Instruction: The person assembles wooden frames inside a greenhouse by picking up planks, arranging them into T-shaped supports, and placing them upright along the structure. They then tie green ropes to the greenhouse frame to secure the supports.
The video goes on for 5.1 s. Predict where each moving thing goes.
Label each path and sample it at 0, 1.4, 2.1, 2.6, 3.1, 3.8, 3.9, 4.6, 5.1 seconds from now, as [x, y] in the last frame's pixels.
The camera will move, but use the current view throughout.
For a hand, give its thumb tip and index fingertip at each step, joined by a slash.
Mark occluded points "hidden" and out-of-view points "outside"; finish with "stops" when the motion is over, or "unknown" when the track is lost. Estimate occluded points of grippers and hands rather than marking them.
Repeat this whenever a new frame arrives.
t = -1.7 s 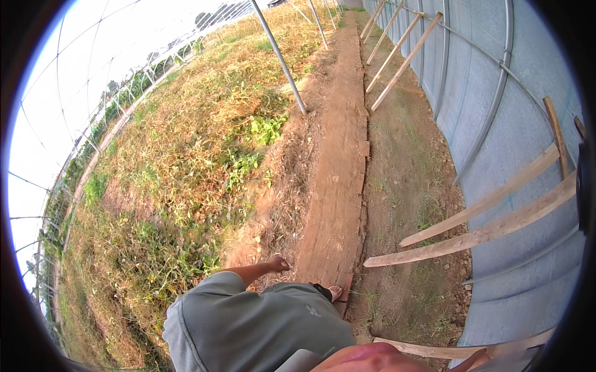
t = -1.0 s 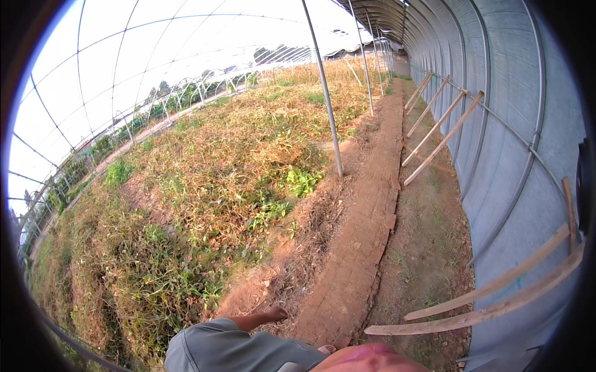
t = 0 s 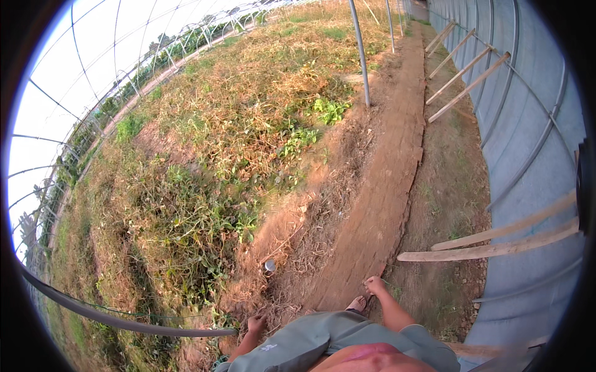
left hand: [268, 315]/[268, 316] [266, 354]/[268, 353] [251, 263]/[250, 264] [323, 217]/[321, 219] [348, 158]/[348, 161] [377, 114]/[377, 116] [376, 114]/[376, 116] [390, 71]/[388, 73] [388, 74]/[388, 76]
right hand: [364, 283]/[365, 284] [320, 284]/[321, 285] [390, 281]/[390, 283] [404, 209]/[403, 212] [424, 174]/[423, 176] [439, 125]/[438, 126] [440, 114]/[439, 116] [429, 104]/[429, 106] [429, 77]/[428, 78]

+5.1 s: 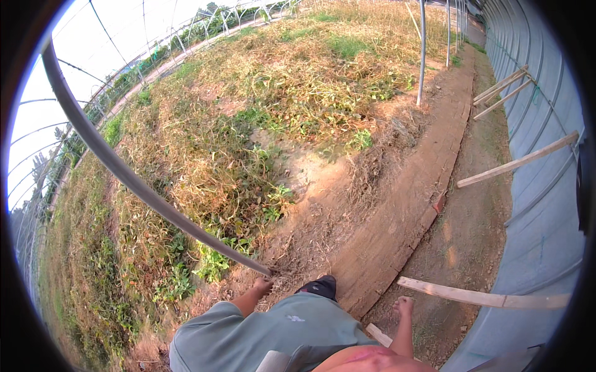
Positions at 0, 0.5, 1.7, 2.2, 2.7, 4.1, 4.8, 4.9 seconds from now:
left hand: [275, 282]/[273, 286] [359, 191]/[357, 193] [410, 120]/[408, 123] [421, 110]/[418, 111] [432, 102]/[430, 105] [457, 90]/[456, 92] [479, 90]/[478, 92] [483, 93]/[482, 94]
right hand: [399, 298]/[398, 298] [413, 264]/[411, 265] [455, 173]/[455, 175] [461, 147]/[460, 148] [481, 80]/[479, 83] [503, 58]/[504, 56] [520, 82]/[520, 83] [522, 85]/[521, 86]

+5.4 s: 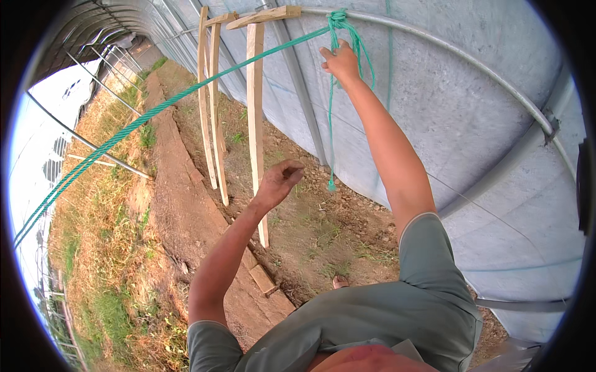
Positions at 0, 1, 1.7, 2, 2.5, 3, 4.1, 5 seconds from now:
green twisted rope: [279, 48] [318, 27] [318, 32] [315, 29] [306, 46] [310, 44] [310, 53] [321, 39]
left hand: [300, 175]/[300, 170] [337, 36]/[339, 34] [333, 23]/[336, 25] [320, 11]/[317, 16] [336, 25]/[330, 12] [326, 25]/[327, 27] [324, 30]/[322, 23] [329, 34]/[322, 29]
right hand: [323, 49]/[332, 46] outside outside outside [340, 2]/[339, 5] [344, 34]/[350, 25] [342, 27]/[344, 26] [346, 23]/[343, 20]

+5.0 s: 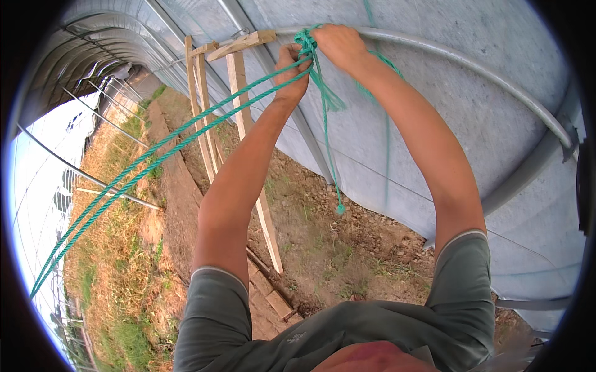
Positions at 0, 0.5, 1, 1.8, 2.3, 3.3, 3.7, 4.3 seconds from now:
green twisted rope: [303, 61] [299, 83] [262, 110] [293, 77] [251, 99] [286, 84] [257, 149] [288, 127]
left hand: [309, 57]/[300, 52] [299, 88]/[298, 84] [240, 164]/[241, 163] [295, 153]/[291, 134] [309, 47]/[299, 46] [281, 80]/[279, 84] [228, 134]/[242, 136] [244, 286]/[250, 286]
right hand: [326, 41]/[322, 38] [347, 84]/[342, 69] [326, 108]/[328, 95] [324, 67]/[323, 84] [299, 292]/[305, 288] [384, 287]/[389, 285] [335, 147]/[348, 126] [291, 240]/[297, 244]

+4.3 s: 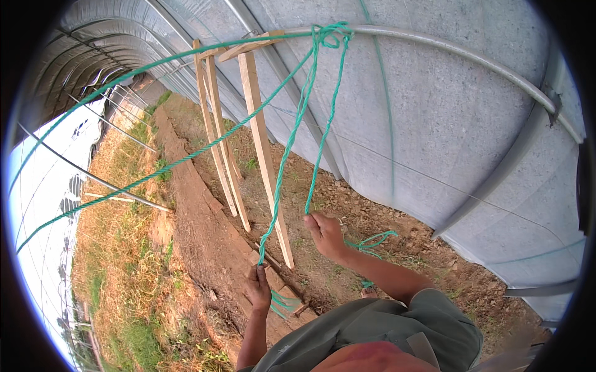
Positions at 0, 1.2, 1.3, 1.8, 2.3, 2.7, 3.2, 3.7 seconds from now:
green twisted rope: [300, 116] [184, 274] [182, 297] outside outside outside outside [127, 347]
left hand: [259, 269]/[265, 269] [183, 284]/[174, 264] [174, 294]/[177, 282] outside outside outside [202, 358]/[210, 364] [130, 371]/[127, 370]
right hand: [306, 216]/[311, 222] [270, 252]/[274, 246] [270, 289]/[275, 282] [342, 266]/[341, 263] [262, 318]/[261, 313] [164, 362]/[164, 357] outside [135, 349]/[139, 348]

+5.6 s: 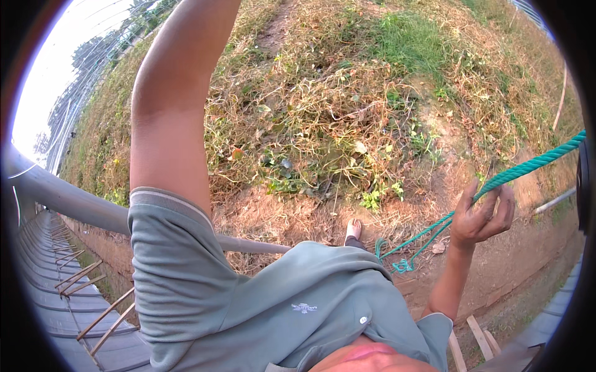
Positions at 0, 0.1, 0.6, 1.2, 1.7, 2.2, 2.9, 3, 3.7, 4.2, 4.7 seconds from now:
green twisted rope: [508, 176] [507, 140] [469, 32] outside outside outside outside outside outside outside outside
right hand: [484, 178]/[506, 184] [460, 137]/[485, 139] [387, 27]/[398, 8] outside outside outside outside outside outside outside outside

